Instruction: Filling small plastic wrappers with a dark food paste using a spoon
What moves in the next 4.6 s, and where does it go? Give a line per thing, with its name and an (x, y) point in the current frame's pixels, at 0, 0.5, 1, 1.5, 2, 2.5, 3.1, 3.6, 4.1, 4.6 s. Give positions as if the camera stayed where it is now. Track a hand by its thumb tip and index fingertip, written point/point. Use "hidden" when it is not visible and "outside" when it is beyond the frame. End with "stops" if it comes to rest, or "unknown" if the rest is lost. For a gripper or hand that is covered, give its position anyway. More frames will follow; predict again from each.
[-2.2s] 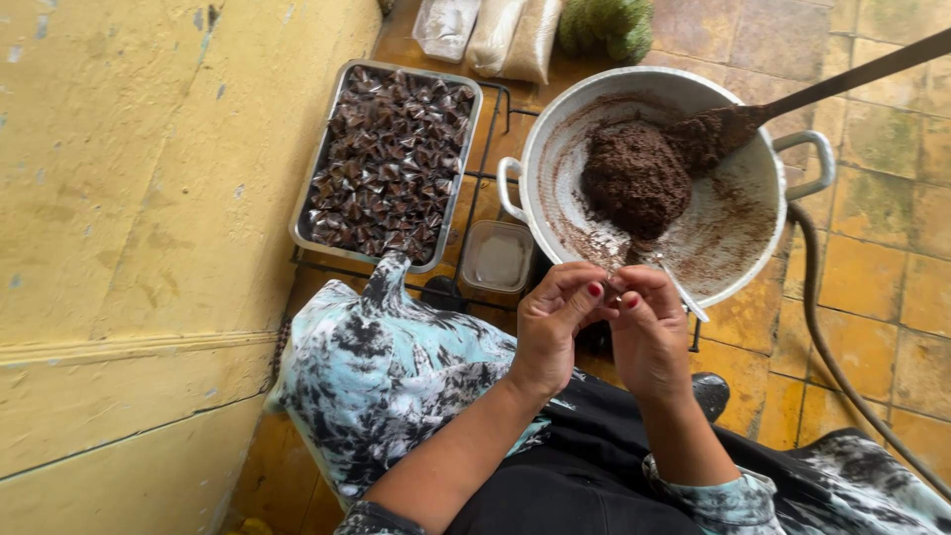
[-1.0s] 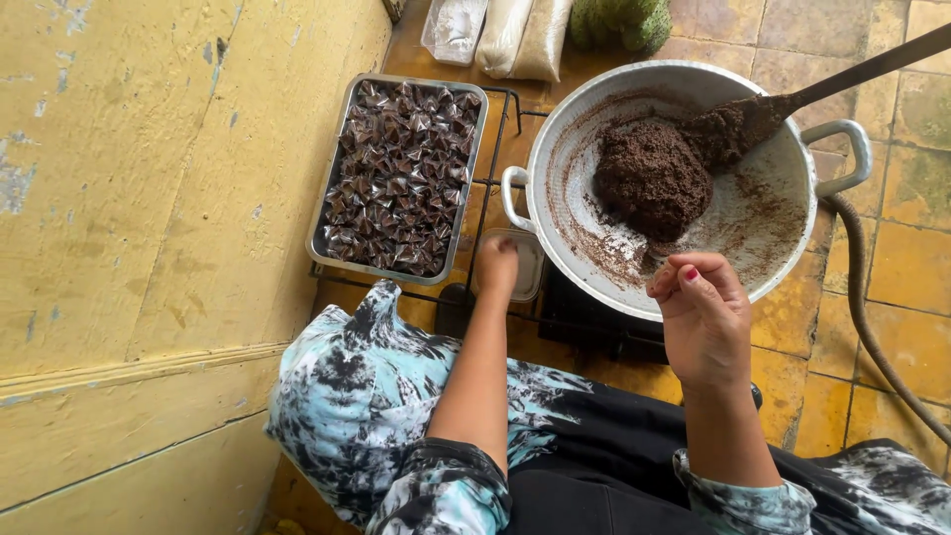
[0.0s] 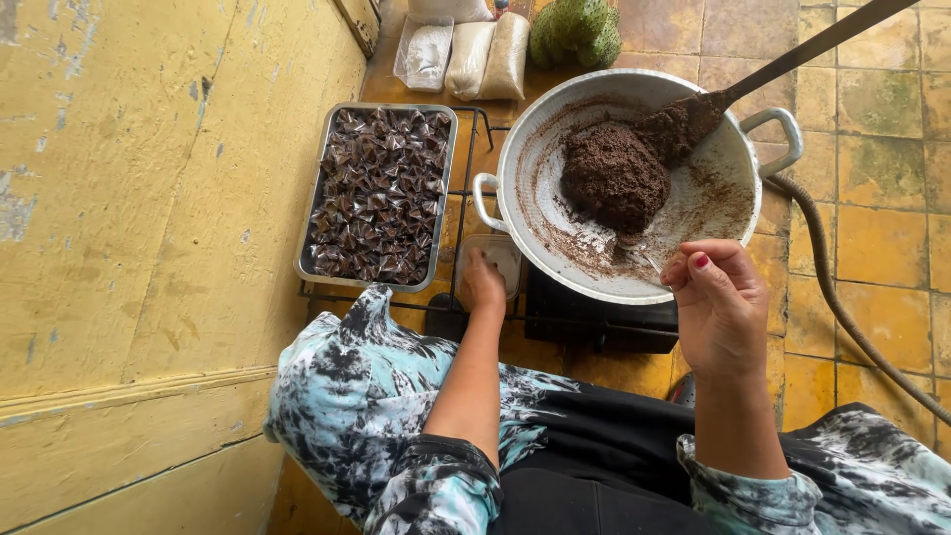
metal spoon: (646, 257) (646, 257) (646, 257) (646, 257) (646, 257) (646, 257) (646, 257) (644, 239) (622, 217) (612, 220)
small clear plastic wrapper: hidden hidden hidden hidden hidden hidden (450, 209) (422, 265) (403, 270) (439, 281)
left hand: (488, 268)/(486, 262) (486, 260)/(488, 264) (498, 261)/(498, 277) (500, 281)/(506, 265) (491, 279)/(483, 268) (485, 273)/(490, 268) (454, 226)/(461, 210) (409, 279)/(413, 247) (405, 301)/(406, 266) (415, 296)/(425, 265)
right hand: (700, 261)/(688, 249) (697, 268)/(689, 258) (694, 267)/(686, 258) (690, 265)/(683, 255) (694, 259)/(691, 250) (683, 254)/(683, 246) (670, 317)/(687, 294) (656, 256)/(657, 247) (625, 245)/(622, 231) (613, 244)/(612, 234)

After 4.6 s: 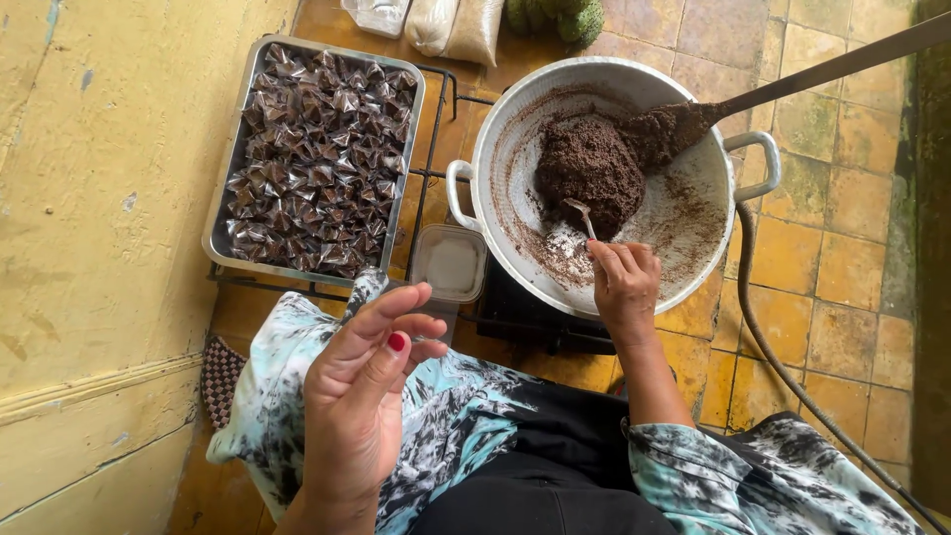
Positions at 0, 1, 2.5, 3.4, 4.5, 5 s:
metal spoon: (587, 221) (584, 235) (585, 242) (591, 239) (599, 264) (614, 251)
left hand: (402, 341)/(415, 299) (393, 350)/(410, 309) (396, 351)/(413, 313) (403, 354)/(423, 317) stops
right hand: (592, 253)/(591, 241) (597, 255)/(594, 251) (599, 270)/(597, 260) (606, 266)/(604, 251) (632, 253)/(631, 248) (636, 245)/(636, 243)

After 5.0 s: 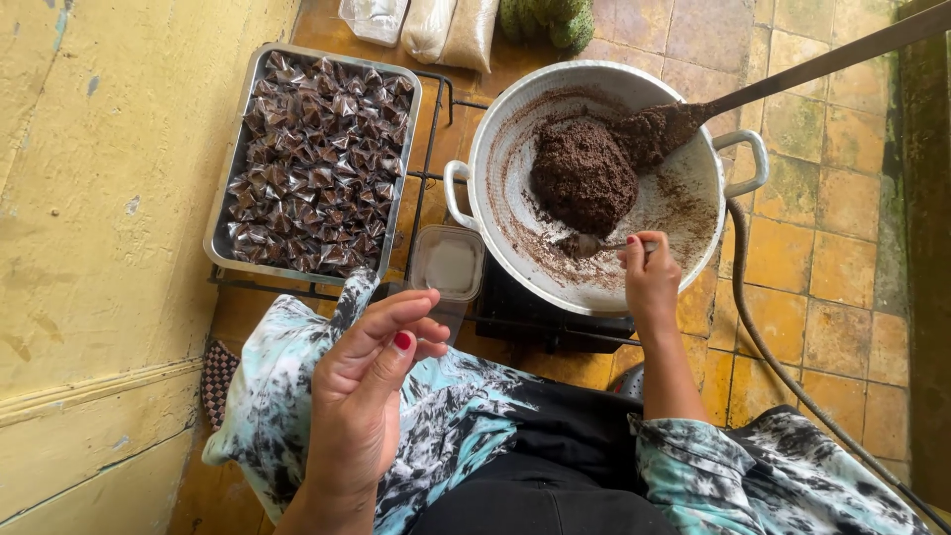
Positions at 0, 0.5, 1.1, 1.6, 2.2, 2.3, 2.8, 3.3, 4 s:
metal spoon: (606, 247) (577, 248) (563, 255) (593, 252) (611, 234) (625, 225) (621, 237) (582, 239) (587, 249)
small clear plastic wrapper: (441, 320) (442, 324) (438, 335) (444, 330) (506, 316) (537, 303) (546, 231) (535, 233) (538, 235)
left hand: (408, 340)/(427, 309) (404, 346)/(426, 316) (401, 354)/(424, 327) (407, 350)/(429, 323) (480, 325)/(496, 303) (520, 306)/(534, 285) (538, 258)/(534, 222) (537, 258)/(520, 211) (544, 259)/(526, 217)
right hand: (630, 245)/(630, 243) (587, 265)/(587, 260) (576, 277)/(575, 265) (606, 271)/(607, 263) (647, 264)/(647, 255) (646, 265)/(651, 251) (645, 277)/(642, 271) (611, 274)/(610, 276) (606, 282)/(606, 278)

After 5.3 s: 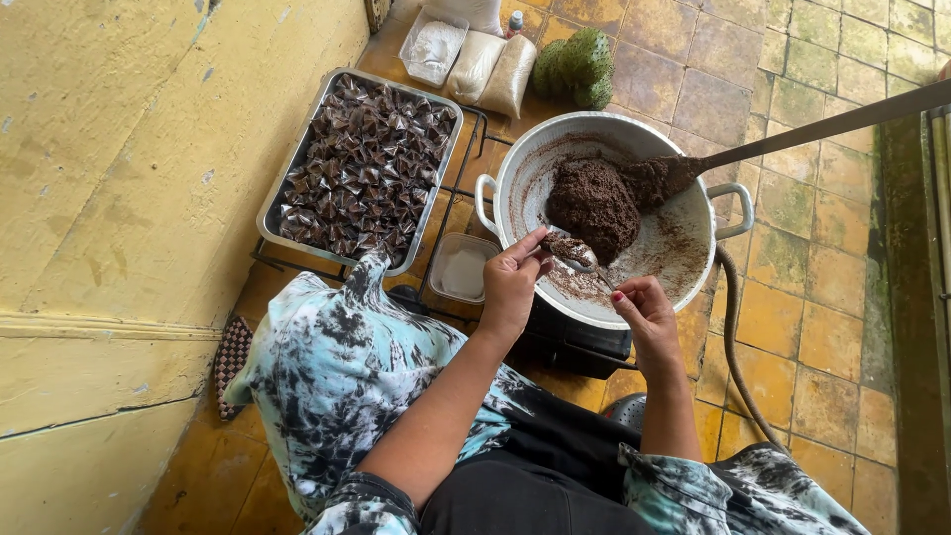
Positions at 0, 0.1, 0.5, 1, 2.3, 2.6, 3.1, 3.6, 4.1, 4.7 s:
metal spoon: (593, 269) (596, 269) (595, 270) (613, 296) (649, 271) stops
small clear plastic wrapper: (551, 242) (551, 241) (550, 241) (548, 246) (575, 280) (580, 285) (585, 279) (602, 291) (611, 310) (606, 291)
left hand: (541, 257)/(544, 229) (541, 255)/(542, 226) (539, 256)/(539, 229) (529, 251)/(525, 226) (555, 282)/(564, 261) (582, 295)/(585, 269) (581, 281)/(583, 266) (579, 283)/(593, 283) (603, 313)/(609, 295) (599, 294)/(597, 281)
right hand: (616, 293)/(620, 288) (618, 293)/(624, 288) (619, 293)/(623, 288) (636, 308)/(639, 308) (595, 292)/(586, 270) (603, 298)/(600, 274) (603, 293)/(610, 291) (631, 291)/(634, 291) (631, 300)/(633, 292) (620, 304)/(627, 298)

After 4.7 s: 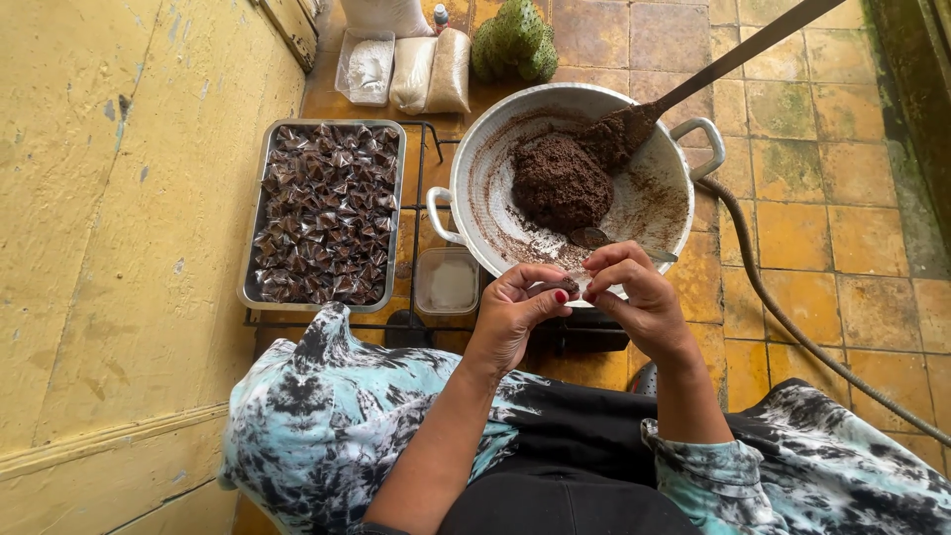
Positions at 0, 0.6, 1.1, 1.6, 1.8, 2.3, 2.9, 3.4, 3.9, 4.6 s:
small clear plastic wrapper: (569, 285) (569, 302) (570, 303) (574, 310) (562, 286) (565, 310) (568, 308) (570, 308) (557, 286) (560, 290)
left hand: (563, 290)/(561, 276) (563, 300)/(570, 284) (565, 306)/(571, 289) (578, 309)/(578, 285) (548, 282)/(558, 270) (554, 293)/(563, 284) (558, 291)/(563, 289) (557, 288)/(558, 290) (542, 275)/(545, 267) (554, 284)/(554, 270)
right hand: (586, 295)/(590, 288) (584, 290)/(565, 265) (597, 297)/(556, 262) (579, 289)/(578, 266) (568, 293)/(583, 283) (573, 293)/(579, 296) (577, 288)/(576, 296) (578, 284)/(573, 289) (569, 294)/(563, 272) (573, 296)/(571, 279)

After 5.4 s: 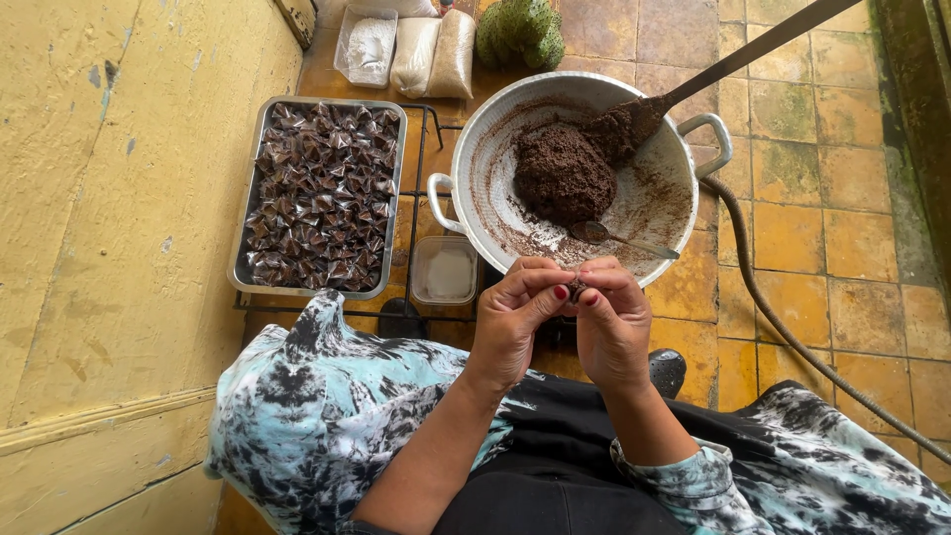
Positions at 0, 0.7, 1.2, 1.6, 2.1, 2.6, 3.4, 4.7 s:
left hand: (563, 284)/(568, 273) (544, 270)/(545, 253) (565, 286)/(563, 266) (568, 287)/(568, 270) (536, 266)/(551, 267) (562, 287)/(563, 270) (539, 271)/(556, 271) (554, 272)/(555, 264)
right hand: (590, 290)/(586, 278) (587, 277)/(575, 274) (587, 282)/(579, 275) (583, 284)/(579, 280) (583, 278)/(577, 273) (579, 288)/(576, 279) (585, 275)/(580, 269) (577, 272)/(571, 262)

